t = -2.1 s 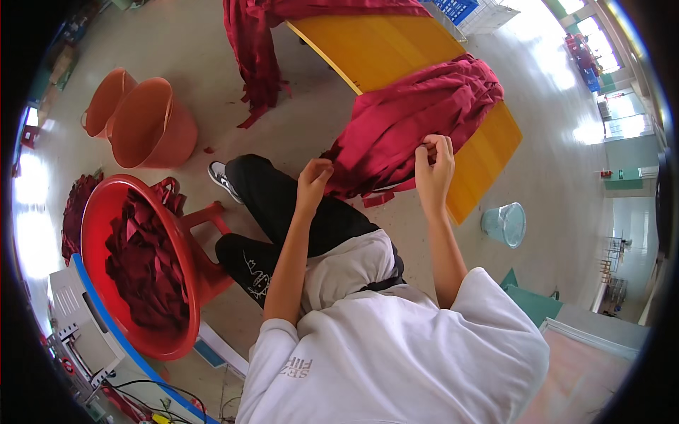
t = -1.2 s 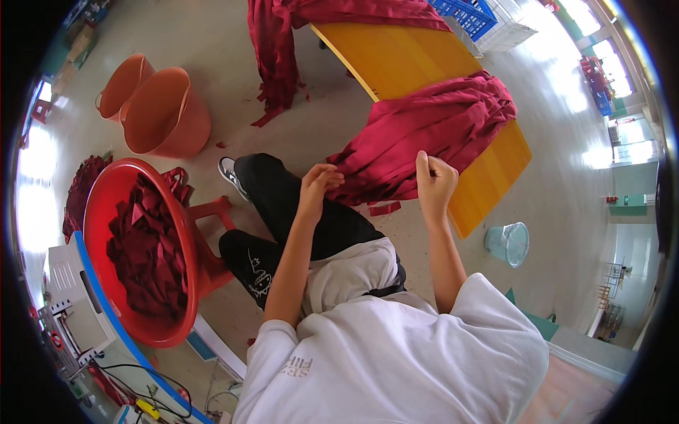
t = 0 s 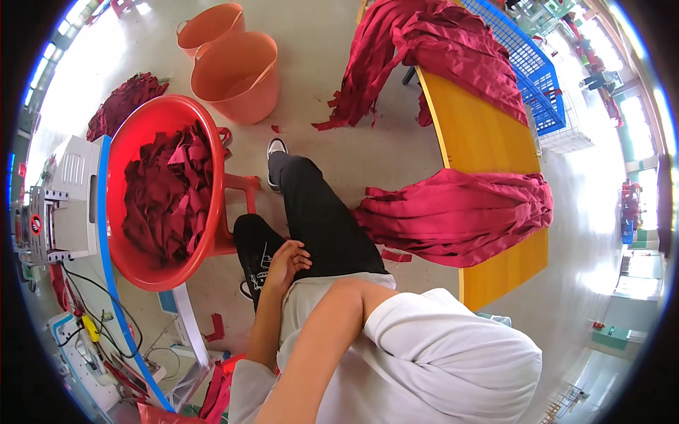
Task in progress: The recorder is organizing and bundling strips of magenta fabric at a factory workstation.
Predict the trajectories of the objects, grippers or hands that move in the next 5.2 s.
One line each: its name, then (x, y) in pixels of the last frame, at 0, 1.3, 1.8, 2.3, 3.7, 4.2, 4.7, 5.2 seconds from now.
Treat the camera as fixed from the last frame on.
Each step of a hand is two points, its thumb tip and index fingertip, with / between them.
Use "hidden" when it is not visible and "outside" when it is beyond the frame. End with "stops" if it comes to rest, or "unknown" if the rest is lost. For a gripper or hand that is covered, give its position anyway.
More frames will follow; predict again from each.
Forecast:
long magenta fabric strip: hidden hidden hidden hidden (196, 142) (264, 211) (263, 259) (265, 271)
left hand: (292, 243)/(301, 245) (304, 230)/(311, 229) (302, 227)/(310, 229) (294, 229)/(305, 232) (208, 229)/(206, 231) (185, 249)/(198, 240) (133, 328)/(133, 326) (173, 391)/(173, 389)

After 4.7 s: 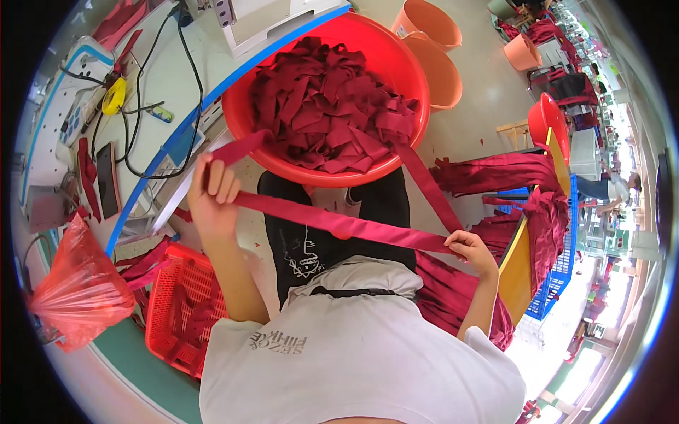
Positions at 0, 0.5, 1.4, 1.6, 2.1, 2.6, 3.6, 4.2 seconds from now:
long magenta fabric strip: (355, 227) (348, 236) (398, 207) (377, 211) (360, 195) (363, 197) (369, 200) (376, 195)
left hand: (197, 161)/(207, 162) (141, 244)/(146, 245) (171, 252)/(177, 244) (248, 249)/(239, 234) (240, 241)/(242, 234) (225, 269)/(222, 265) (204, 242)/(198, 218) (278, 205)/(288, 206)
right hand: (452, 244)/(449, 245) (508, 206)/(504, 203) (501, 195)/(498, 190) (467, 208)/(468, 200) (378, 216)/(381, 208) (382, 218)/(387, 209) (398, 162)/(412, 149) (452, 250)/(451, 246)

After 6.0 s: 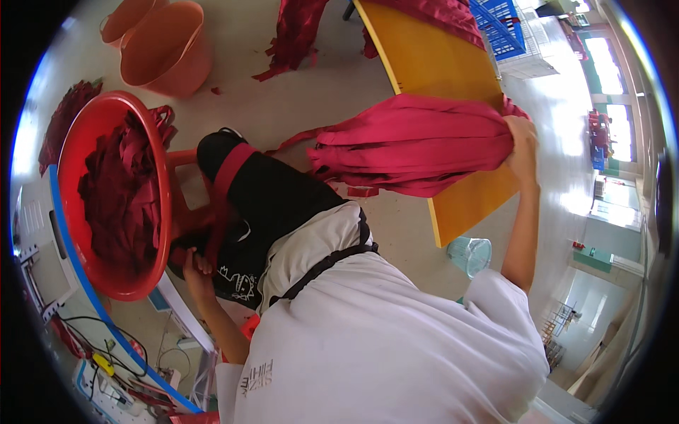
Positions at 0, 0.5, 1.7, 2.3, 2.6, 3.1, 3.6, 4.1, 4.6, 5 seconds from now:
bundle of magenta fabric strips: (440, 143) (470, 133) (415, 127) (435, 136) (448, 153) (435, 149) (433, 131) (422, 137) (439, 131) (429, 132)
long magenta fabric strip: (233, 164) (226, 164) hidden (224, 170) (271, 141) stops
right hand: (503, 136)/(499, 118) (550, 114)/(559, 96) (424, 120)/(413, 102) (465, 141)/(463, 123) (469, 151)/(470, 139) (442, 136)/(435, 122) (439, 176)/(460, 154) (439, 175)/(448, 169) (380, 197)/(380, 194) (378, 180)/(377, 175)

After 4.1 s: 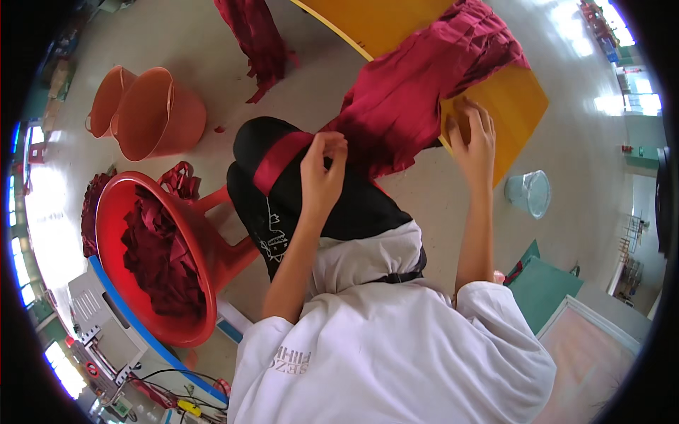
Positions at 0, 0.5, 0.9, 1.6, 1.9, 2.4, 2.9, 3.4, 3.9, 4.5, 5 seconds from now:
bundle of magenta fabric strips: (419, 87) (434, 73) (421, 78) (417, 70) (417, 71) (418, 71) (419, 68) (418, 67) (418, 64) stops
left hand: (341, 145)/(340, 139) (369, 119)/(358, 111) (354, 102)/(346, 101) (367, 90)/(357, 86) (365, 85)/(354, 80) (372, 93)/(362, 82) (376, 71)/(370, 61) (369, 89)/(364, 81) (376, 63)/(368, 44) (374, 63)/(372, 50) (362, 80)/(352, 72)
right hand: (455, 121)/(462, 110) (399, 168)/(398, 166) (390, 152)/(387, 147) (382, 132)/(378, 127) (390, 132)/(384, 127) (389, 131)/(384, 128) (393, 132)/(387, 129) stops

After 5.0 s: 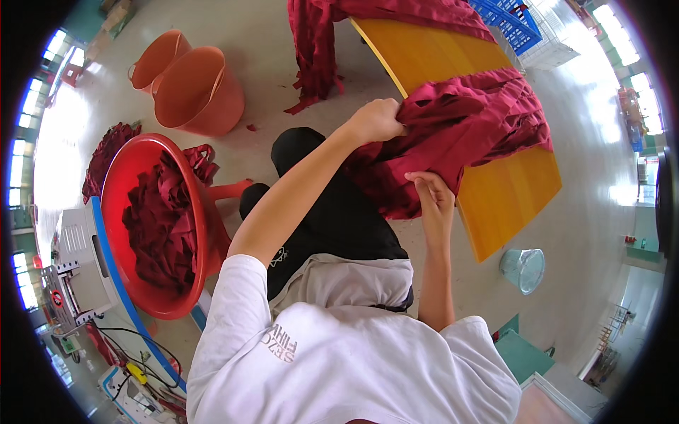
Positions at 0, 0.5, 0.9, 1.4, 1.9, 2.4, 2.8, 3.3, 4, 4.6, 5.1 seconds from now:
left hand: (402, 128)/(395, 117) (421, 114)/(415, 111) (406, 116)/(409, 111) (418, 125)/(412, 115) (426, 116)/(423, 115) (427, 134)/(422, 131) (428, 116)/(428, 107) (426, 137)/(416, 128) (424, 107)/(428, 105) (430, 145)/(416, 140) (435, 145)/(426, 133)
right hand: (419, 179)/(413, 176) (421, 178)/(414, 176) (421, 177)/(414, 175) (420, 177)/(414, 175) (421, 178)/(415, 175) (421, 178)/(416, 175) (422, 178)/(416, 175) (421, 178)/(414, 174) (423, 179)/(418, 177) (422, 179)/(416, 176) (440, 187)/(434, 182)

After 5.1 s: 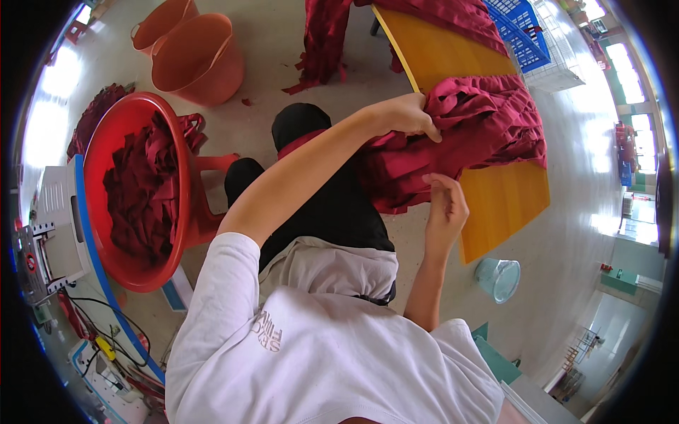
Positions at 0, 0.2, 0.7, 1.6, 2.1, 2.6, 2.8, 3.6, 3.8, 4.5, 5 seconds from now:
bundle of magenta fabric strips: (467, 132) (469, 129) (467, 119) (469, 119) (466, 127) stops
left hand: (438, 142)/(431, 129) (437, 143)/(422, 132) (430, 124)/(431, 116) (447, 136)/(447, 123) (435, 149)/(429, 133) (435, 157)/(432, 141) (433, 154)/(430, 138) (431, 156)/(429, 145) (431, 156)/(428, 141) (430, 157)/(427, 133) (440, 134)/(442, 123)
right hand: (438, 183)/(432, 177) (460, 168)/(454, 162) (461, 119)/(461, 114) (460, 125)/(462, 122) (473, 118)/(475, 111) (477, 117)/(477, 112) (479, 116)/(480, 112) (483, 115)/(483, 111) (487, 116)/(488, 111) (488, 115)/(487, 111) (496, 116)/(495, 111)

